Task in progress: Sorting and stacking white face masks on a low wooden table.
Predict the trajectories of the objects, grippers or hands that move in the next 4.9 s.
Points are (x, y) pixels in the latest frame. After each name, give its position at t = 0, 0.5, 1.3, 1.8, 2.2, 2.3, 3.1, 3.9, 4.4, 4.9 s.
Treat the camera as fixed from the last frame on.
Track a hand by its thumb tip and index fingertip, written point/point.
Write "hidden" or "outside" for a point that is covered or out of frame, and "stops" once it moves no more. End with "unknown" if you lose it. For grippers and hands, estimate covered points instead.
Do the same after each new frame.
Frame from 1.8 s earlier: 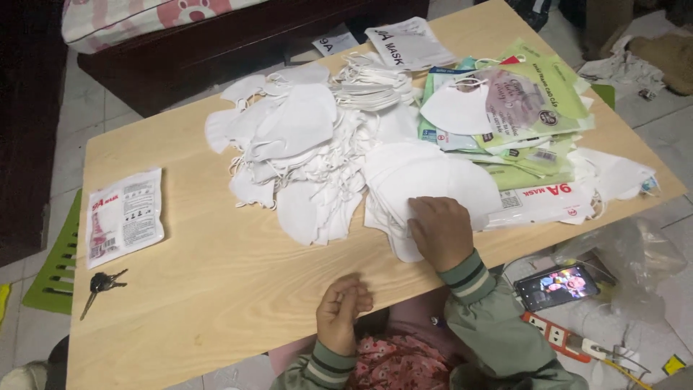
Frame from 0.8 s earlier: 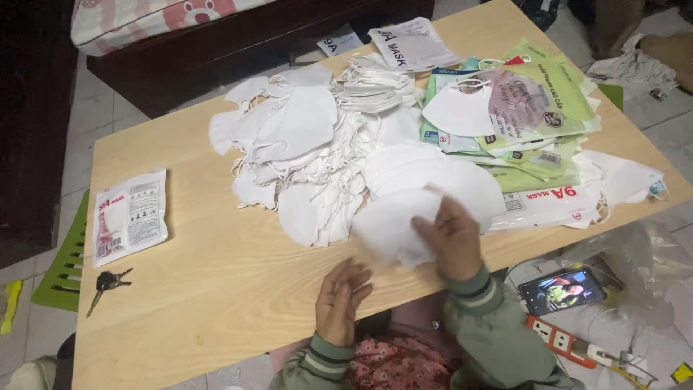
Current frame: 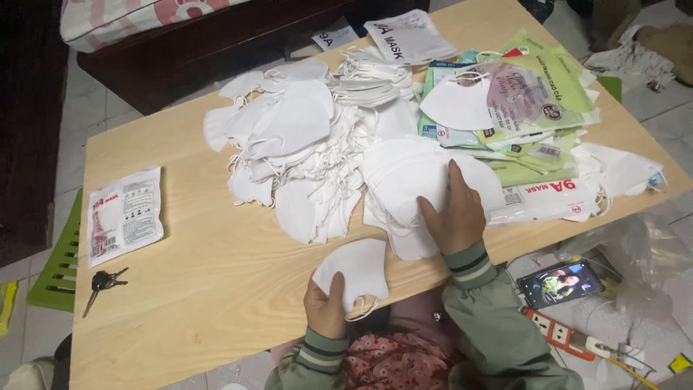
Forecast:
white face mask: (417, 184) (384, 231) (351, 275) hidden hidden hidden hidden hidden hidden hidden
white face mask: hidden hidden (411, 182) (397, 216) (351, 265) (352, 270) (355, 272) hidden hidden hidden
white face mask: hidden hidden hidden hidden hidden (408, 179) (408, 182) (349, 259) (353, 270) (354, 269)
left hand: (337, 279)/(333, 266) (322, 274)/(328, 258) (330, 277)/(321, 257) (330, 277)/(327, 259) (330, 277)/(330, 261) (330, 277)/(327, 260) (332, 278)/(335, 264) (317, 280)/(329, 264) (333, 279)/(308, 255) (333, 278)/(334, 263)
right hand: (423, 202)/(454, 161) (416, 230)/(421, 215) (392, 227)/(401, 199) (380, 260)/(382, 242) (362, 273)/(362, 261) (370, 251)/(372, 234) (386, 223)/(396, 196) (353, 296)/(346, 283) (394, 213)/(394, 192) (400, 215)/(398, 208)

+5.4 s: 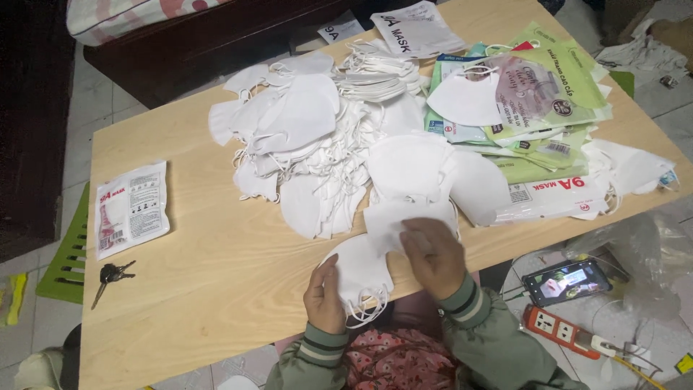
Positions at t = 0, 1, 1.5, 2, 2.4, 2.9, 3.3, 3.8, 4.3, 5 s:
white face mask: (401, 224) (357, 269) hidden hidden hidden hidden hidden hidden hidden hidden
white face mask: hidden (406, 223) (370, 270) (358, 269) (360, 271) (363, 271) hidden hidden hidden hidden
white face mask: hidden hidden hidden (408, 169) (408, 171) (406, 195) (361, 262) (366, 270) (366, 272) hidden
white face mask: hidden hidden hidden hidden hidden hidden (410, 168) (410, 168) (402, 180) (363, 270)
left hand: (332, 272)/(338, 260) (338, 275)/(335, 260) (337, 275)/(334, 261) (336, 275)/(334, 261) (338, 275)/(336, 262) (342, 276)/(336, 259) (317, 277)/(341, 259) (338, 275)/(341, 263) (341, 277)/(332, 256) (330, 272)/(331, 256)
right hand: (406, 240)/(408, 225) (436, 231)/(439, 221) (416, 245)/(422, 228) (393, 220)/(399, 198) (400, 204)/(398, 184) (403, 225)/(402, 210) (373, 289)/(364, 279) (401, 207)/(396, 183) (407, 209)/(405, 198) (396, 202)/(395, 184)

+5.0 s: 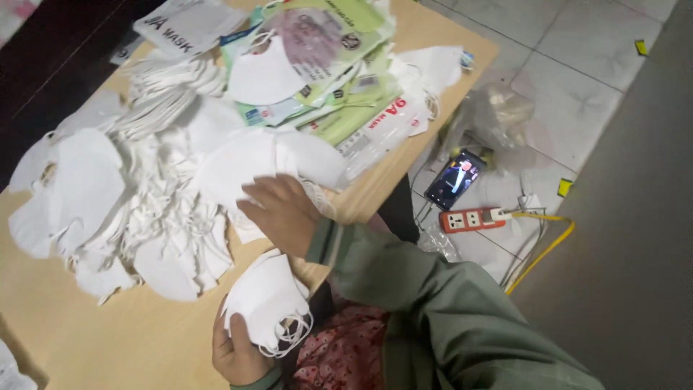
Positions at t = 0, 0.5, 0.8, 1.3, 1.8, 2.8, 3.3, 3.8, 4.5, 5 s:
white face mask: (236, 168) (239, 171) (239, 192) (261, 288) (272, 291) hidden hidden hidden hidden hidden
white face mask: hidden hidden hidden hidden (247, 169) (274, 280) stops
white face mask: hidden hidden hidden hidden hidden hidden (241, 177) (241, 177) (252, 172) (240, 216)
left hand: (236, 320)/(231, 301) (234, 320)/(229, 306) (239, 318)/(238, 305) (245, 316)/(247, 309) (245, 315)/(243, 302) (239, 320)/(237, 302) (247, 314)/(223, 302) (247, 314)/(220, 301) (248, 313)/(242, 299) (244, 313)/(243, 297)
right hand: (255, 218)/(242, 202) (259, 196)/(254, 190) (257, 222)/(247, 212) (280, 328)/(268, 322) (309, 264)/(291, 234) (298, 260)/(286, 239) (275, 230)/(261, 211) (280, 224)/(265, 197) (284, 213)/(275, 189) (278, 257)/(259, 225)

